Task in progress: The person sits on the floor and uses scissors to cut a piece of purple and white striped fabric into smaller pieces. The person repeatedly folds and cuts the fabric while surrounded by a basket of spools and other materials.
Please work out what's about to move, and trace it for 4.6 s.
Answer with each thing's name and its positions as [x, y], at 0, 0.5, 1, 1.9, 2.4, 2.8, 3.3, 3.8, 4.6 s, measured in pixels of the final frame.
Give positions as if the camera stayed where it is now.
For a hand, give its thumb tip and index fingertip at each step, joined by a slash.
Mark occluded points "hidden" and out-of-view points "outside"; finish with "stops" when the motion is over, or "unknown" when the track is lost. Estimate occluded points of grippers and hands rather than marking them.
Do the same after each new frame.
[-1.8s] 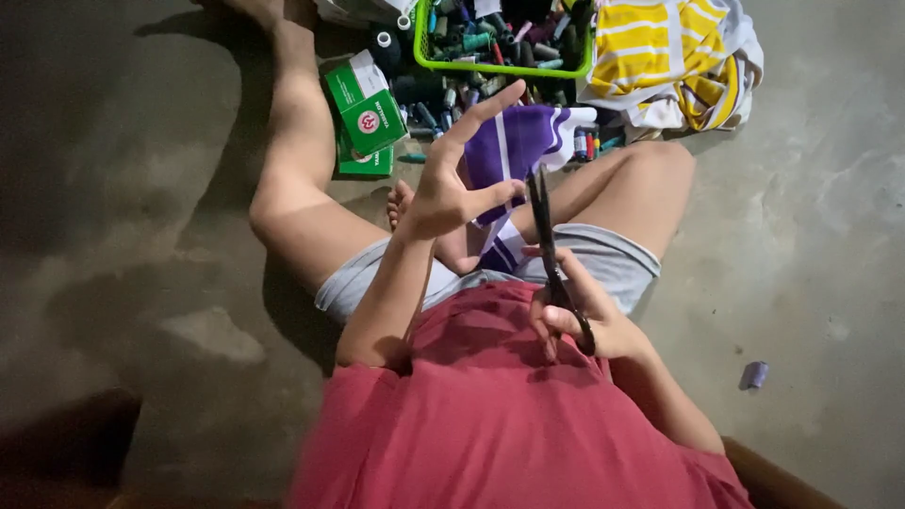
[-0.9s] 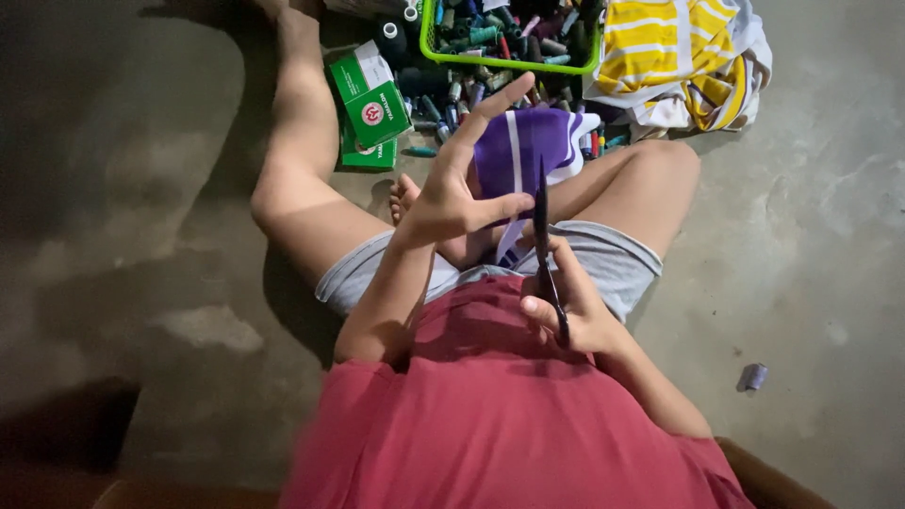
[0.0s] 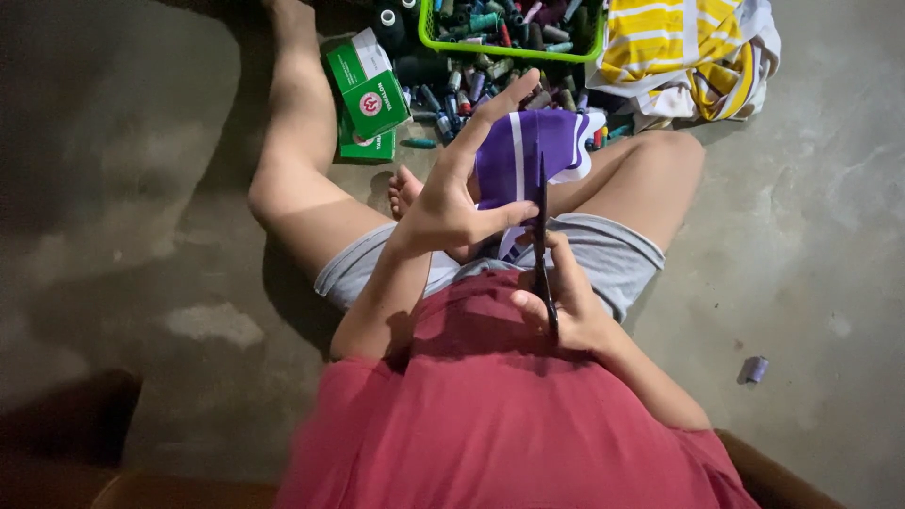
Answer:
black scissors: [542, 246] [538, 243] [534, 244] [596, 236] [593, 196] [564, 184] [568, 246] [561, 229] [526, 282]
purple and white striped fabric: [529, 158] [530, 158] [533, 163] [502, 163] [544, 232] [536, 226] [531, 318] [518, 289] [394, 114]
left hand: [537, 204]/[527, 82] [535, 205]/[522, 83] [535, 211]/[519, 87] [507, 212]/[487, 108] [537, 248]/[557, 181] [527, 245]/[540, 177] [479, 345]/[540, 266] [465, 313]/[517, 226] [385, 81]/outside
right hand: [513, 294]/[519, 244] [508, 293]/[517, 241] [505, 293]/[514, 241] [553, 251]/[588, 217] [572, 241]/[566, 179] [537, 262]/[536, 192] [573, 337]/[534, 267] [547, 329]/[533, 244] [504, 304]/[481, 257]

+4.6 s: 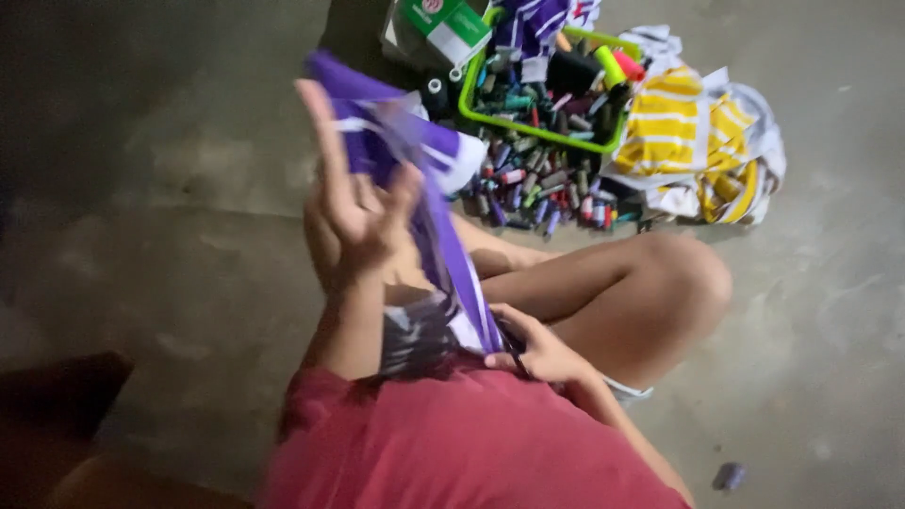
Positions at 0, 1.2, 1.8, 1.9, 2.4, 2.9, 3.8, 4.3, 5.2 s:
black scissors: [509, 344] [475, 254] [534, 226] [526, 224] [515, 237] [497, 194] [526, 157] [509, 224] [557, 212]
purple and white striped fabric: [417, 184] [438, 264] [442, 238] [456, 234] [483, 304] [466, 336] [460, 294] [454, 282] [455, 255]
left hand: [413, 170]/[295, 94] [414, 274]/[435, 220] [433, 256]/[428, 203] [440, 265]/[443, 221] [481, 298]/[475, 279] [496, 351]/[496, 342] [477, 297]/[450, 292] [476, 302]/[450, 292] [407, 231]/[423, 236]
right hand: [485, 360]/[473, 312] [453, 290]/[459, 252] [511, 273]/[509, 217] [508, 268]/[503, 218] [486, 257]/[486, 206] [484, 228]/[499, 190] [501, 182]/[529, 164] [482, 275]/[501, 237] [523, 259]/[539, 228]

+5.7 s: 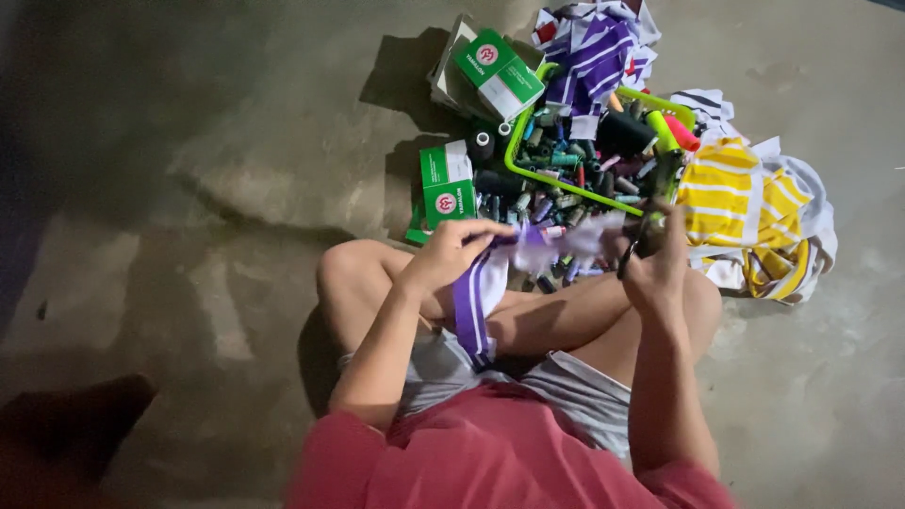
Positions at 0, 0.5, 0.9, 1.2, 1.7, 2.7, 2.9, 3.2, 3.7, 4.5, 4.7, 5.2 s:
black scissors: [648, 219] [570, 249] [580, 274] [581, 295] [613, 323] [577, 335] [597, 348] [587, 362] [582, 360] [596, 347] [595, 307] [657, 324]
purple and white striped fabric: [502, 262] [509, 284] [506, 313] [501, 330] [523, 361] [514, 366] [522, 372] [523, 373] [524, 391] [522, 364] [526, 343] [554, 305]
left hand: [491, 237]/[517, 229] [508, 300]/[542, 255] [489, 334]/[525, 297] [500, 345]/[524, 321] [504, 376]/[536, 344] [493, 392]/[537, 360] [495, 394]/[539, 363] [494, 399]/[545, 372] [511, 439]/[567, 400] [511, 362]/[530, 323] [516, 350]/[530, 316] [526, 335]/[545, 325]
right hand: [610, 234]/[640, 204] [544, 263]/[554, 265] [543, 295]/[566, 278] [546, 318]/[570, 294] [561, 349]/[590, 324] [538, 369]/[564, 334] [562, 379]/[589, 344] [545, 397]/[583, 357] [550, 402]/[563, 353] [545, 382]/[569, 344] [555, 325]/[578, 301] [584, 341]/[639, 318]

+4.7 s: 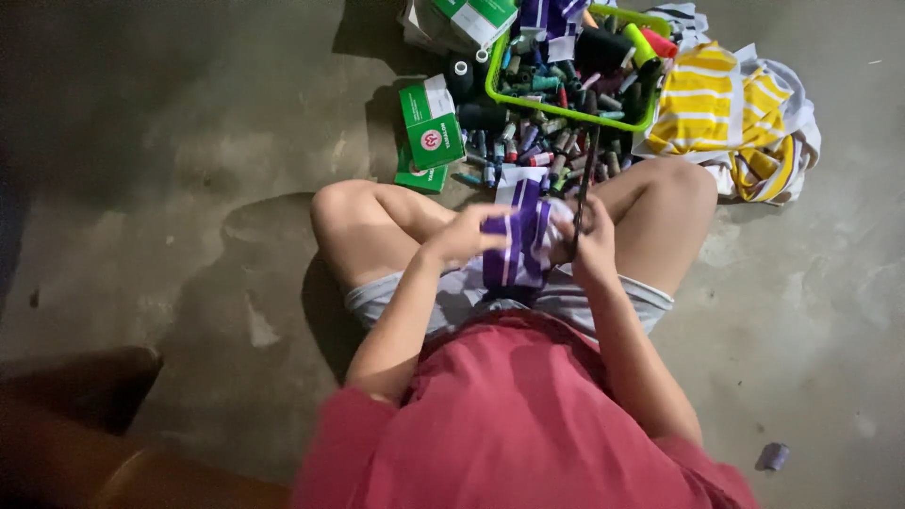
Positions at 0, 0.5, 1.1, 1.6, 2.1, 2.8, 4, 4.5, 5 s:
black scissors: [584, 191] [644, 168] [602, 223] [548, 267] [547, 263] [549, 268] [546, 269] stops
purple and white striped fabric: [520, 240] [542, 169] [509, 183] [525, 178] [528, 189] [529, 196] [524, 196] stops
left hand: [512, 249]/[522, 214] [518, 204]/[535, 190] [526, 196]/[516, 123] [532, 200]/[531, 112] [536, 233]/[546, 134] [538, 240]/[550, 145] [534, 244]/[545, 141] [527, 246]/[540, 144] [526, 247]/[539, 143]
right hand: [547, 214]/[567, 191] [575, 201]/[627, 170] [569, 272]/[580, 223] [538, 319]/[523, 273] [529, 309]/[521, 263] [523, 312]/[522, 257] [520, 315]/[518, 266] stops

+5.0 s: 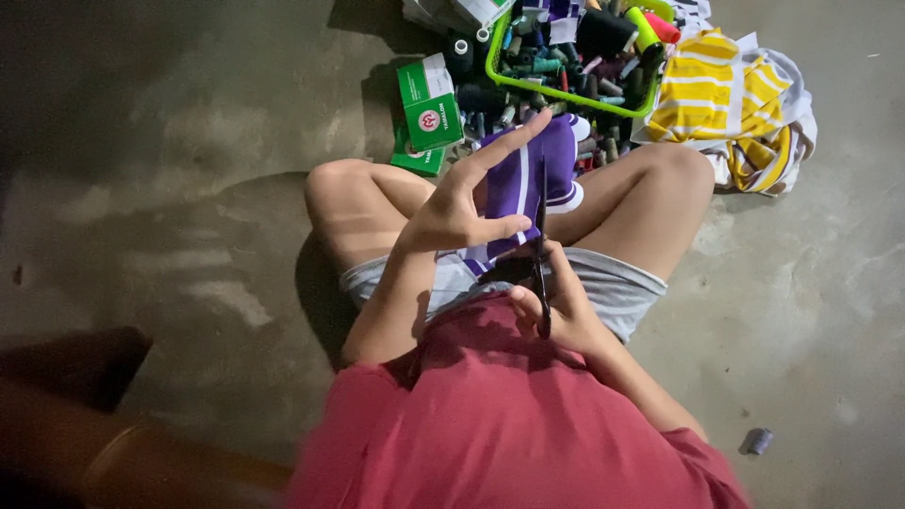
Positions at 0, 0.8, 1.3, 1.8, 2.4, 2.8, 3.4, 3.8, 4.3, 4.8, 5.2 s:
black scissors: [542, 247] [541, 248] [598, 235] [598, 190] [598, 128] [583, 123] [597, 97] [632, 133] [539, 230] [548, 233] [549, 228]
purple and white striped fabric: [527, 175] [530, 186] [521, 194] [513, 226] [445, 83] [477, 43] [522, 119] [528, 117] [519, 108] [527, 124] [536, 136]
left hand: [530, 223]/[547, 115] [531, 245]/[550, 127] [557, 215]/[567, 181] [507, 243]/[532, 174] [357, 30]/outside outside [529, 110]/[554, 55] [531, 137]/[538, 49] [524, 149]/[524, 38] [535, 176]/[552, 53] [544, 197]/[562, 73]
right hand: [513, 292]/[516, 251] [512, 296]/[520, 253] [549, 267]/[581, 222] [486, 299]/[482, 263] [553, 183]/[573, 134] [564, 151]/[573, 100] [553, 121]/[584, 87] [571, 174]/[630, 112] [524, 293]/[520, 232] [525, 284]/[523, 225] [522, 277]/[524, 223]

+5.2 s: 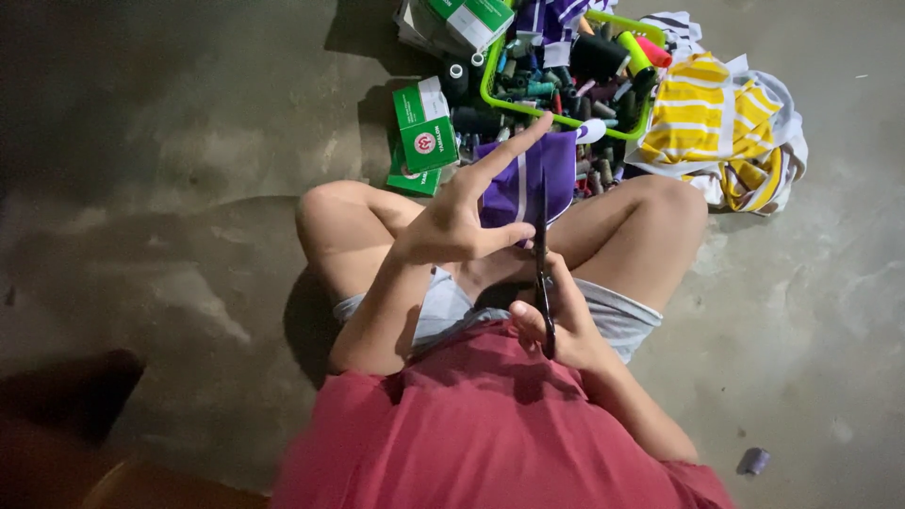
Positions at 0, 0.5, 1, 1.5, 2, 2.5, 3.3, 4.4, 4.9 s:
black scissors: [542, 260] [529, 287] [584, 196] [548, 215] [524, 233] [530, 238] [539, 226] [495, 276] [495, 276]
purple and white striped fabric: [526, 177] [510, 173] [524, 240] [515, 255] [504, 252] [504, 252] [505, 260] [514, 262] [510, 238]
left hand: [535, 234]/[551, 119] [513, 157]/[516, 133] [517, 196]/[506, 191] [494, 220]/[499, 245] [523, 244]/[523, 236] [496, 224]/[461, 229] [501, 257]/[485, 227] [515, 236]/[512, 226] [516, 279]/[518, 248]
right hand: [515, 309]/[517, 254] [508, 317]/[507, 260] [545, 223]/[565, 189] [515, 236]/[536, 209] [515, 280]/[526, 229] [516, 271]/[525, 221] [519, 249]/[537, 218] [563, 274]/[545, 262] [523, 370]/[475, 331]

